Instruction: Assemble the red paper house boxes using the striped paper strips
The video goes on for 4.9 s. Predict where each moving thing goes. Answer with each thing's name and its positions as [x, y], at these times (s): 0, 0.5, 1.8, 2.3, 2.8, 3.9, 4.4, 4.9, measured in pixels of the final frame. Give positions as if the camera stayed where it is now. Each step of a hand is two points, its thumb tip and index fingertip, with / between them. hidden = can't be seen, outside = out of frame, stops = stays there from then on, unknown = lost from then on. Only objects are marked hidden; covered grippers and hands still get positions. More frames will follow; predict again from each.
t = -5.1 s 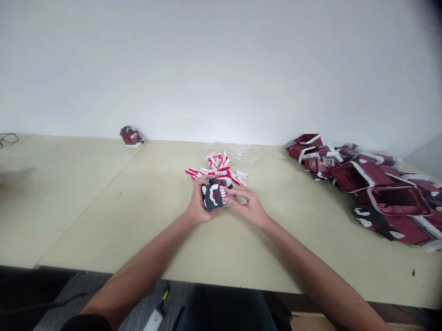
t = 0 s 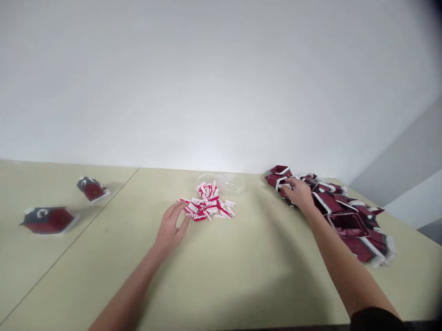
red paper house box: [278, 174] [273, 174] hidden [227, 208] [169, 214] [171, 215] [174, 214] [175, 213]
red and white striped paper strip: hidden hidden hidden hidden [201, 203] [183, 202] [182, 206] [183, 212]
left hand: [187, 216]/[188, 206] [186, 228]/[189, 215] [186, 226]/[187, 212] [214, 244]/[195, 205] [173, 211]/[170, 205] [176, 219]/[166, 205] [186, 225]/[164, 204] [187, 224]/[165, 205]
right hand: [283, 186]/[283, 181] [266, 181]/[273, 180] unknown

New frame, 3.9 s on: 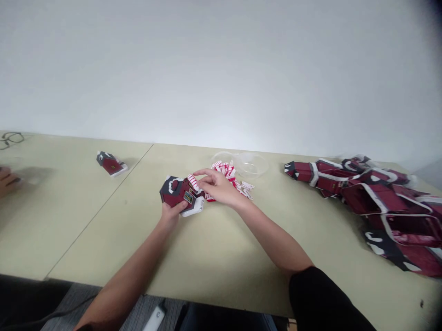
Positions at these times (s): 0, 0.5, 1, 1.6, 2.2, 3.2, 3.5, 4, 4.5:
red paper house box: [181, 196] [184, 195] [184, 195] [182, 194] [182, 201] [118, 189] [89, 192] [88, 190] hidden
red and white striped paper strip: [194, 183] [192, 187] [194, 193] [191, 192] [192, 196] hidden hidden hidden hidden
left hand: [186, 200]/[177, 183] [197, 206]/[174, 182] [198, 206]/[175, 184] [197, 205]/[176, 182] [198, 207]/[176, 182] [134, 183]/[98, 180] [107, 181]/[62, 187] [180, 192]/[144, 170] [207, 210]/[190, 186]
right hand: [198, 183]/[191, 176] [192, 188]/[189, 185] [192, 192]/[191, 189] [188, 193]/[190, 190] [189, 195]/[190, 195] [280, 176]/[281, 170] [298, 179]/[299, 178] [298, 173]/[296, 174] [303, 169]/[303, 170]

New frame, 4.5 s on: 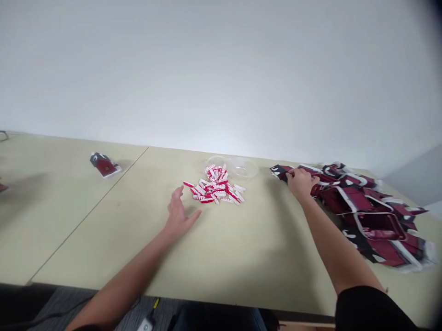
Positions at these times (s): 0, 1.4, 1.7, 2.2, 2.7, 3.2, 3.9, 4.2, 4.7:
red paper house box: [283, 173] [203, 204] [201, 205] [203, 212] [199, 213] [200, 212] [166, 196] [143, 195] [90, 193]
red and white striped paper strip: hidden [234, 187] [211, 202] [214, 206] [212, 206] [212, 206] [169, 191] hidden hidden
left hand: [201, 211]/[185, 187] [203, 204]/[196, 191] [207, 208]/[196, 194] [214, 217]/[198, 191] [214, 217]/[202, 193] [212, 214]/[203, 196] [170, 195]/[154, 181] unknown
right hand: [289, 173]/[289, 174] [234, 189]/[231, 187] [214, 204]/[213, 205] [214, 208]/[213, 200] [210, 207]/[211, 202] [210, 207]/[209, 202] [244, 206]/[248, 188] [313, 211]/[322, 198] [335, 201]/[332, 201]

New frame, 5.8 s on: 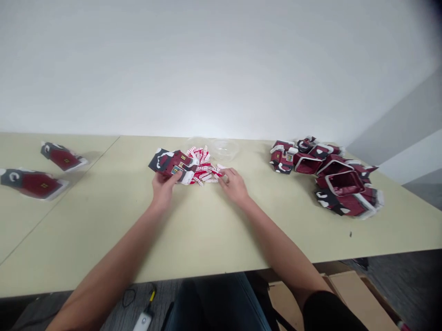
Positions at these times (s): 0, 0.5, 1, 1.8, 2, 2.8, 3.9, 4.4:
red paper house box: [173, 165] [190, 181] [194, 184] [198, 190] stops
red and white striped paper strip: [220, 172] [218, 172] [201, 183] [200, 189] [199, 191] stops
left hand: [182, 171]/[175, 167] [194, 184]/[187, 176] [200, 188]/[189, 175] [201, 197]/[188, 171] [199, 196]/[189, 170] [198, 192]/[185, 168] [199, 194]/[189, 175] [199, 194]/[189, 177]
right hand: [218, 178]/[217, 174] [222, 175]/[218, 174] [208, 184]/[203, 182] [205, 191]/[201, 187] [204, 191]/[201, 189] [204, 191]/[202, 189] [205, 190]/[203, 194] [206, 192]/[202, 195]

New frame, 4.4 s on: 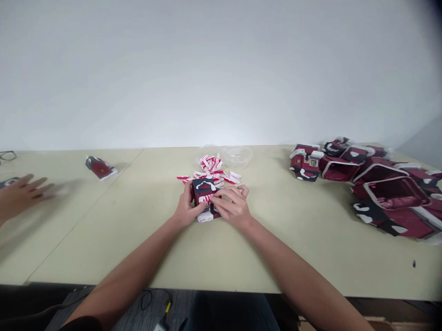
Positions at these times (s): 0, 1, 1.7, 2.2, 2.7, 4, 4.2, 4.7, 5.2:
red paper house box: [206, 199] [206, 198] [208, 201] [183, 187] [82, 193] [89, 184] [89, 184] [89, 184] hidden
red paper house box: [305, 164] [305, 164] [305, 164] [305, 164] [305, 164] [305, 164] [299, 165] [232, 183] [203, 202]
red and white striped paper strip: [206, 198] [207, 201] [207, 202] [182, 187] hidden hidden hidden hidden hidden
left hand: [208, 200]/[200, 183] [209, 204]/[200, 183] [208, 203]/[200, 185] [181, 186]/[172, 173] [98, 190]/[69, 196] [153, 174]/[131, 165] [172, 178]/[154, 163] [181, 176]/[199, 177] [199, 196]/[203, 193]
right hand: [216, 198]/[211, 201] [215, 201]/[211, 207] [211, 204]/[221, 177] [218, 194]/[225, 173] [244, 177]/[248, 171] [296, 176]/[322, 172] [299, 172]/[325, 167] [249, 174]/[248, 167] [231, 185]/[231, 176]

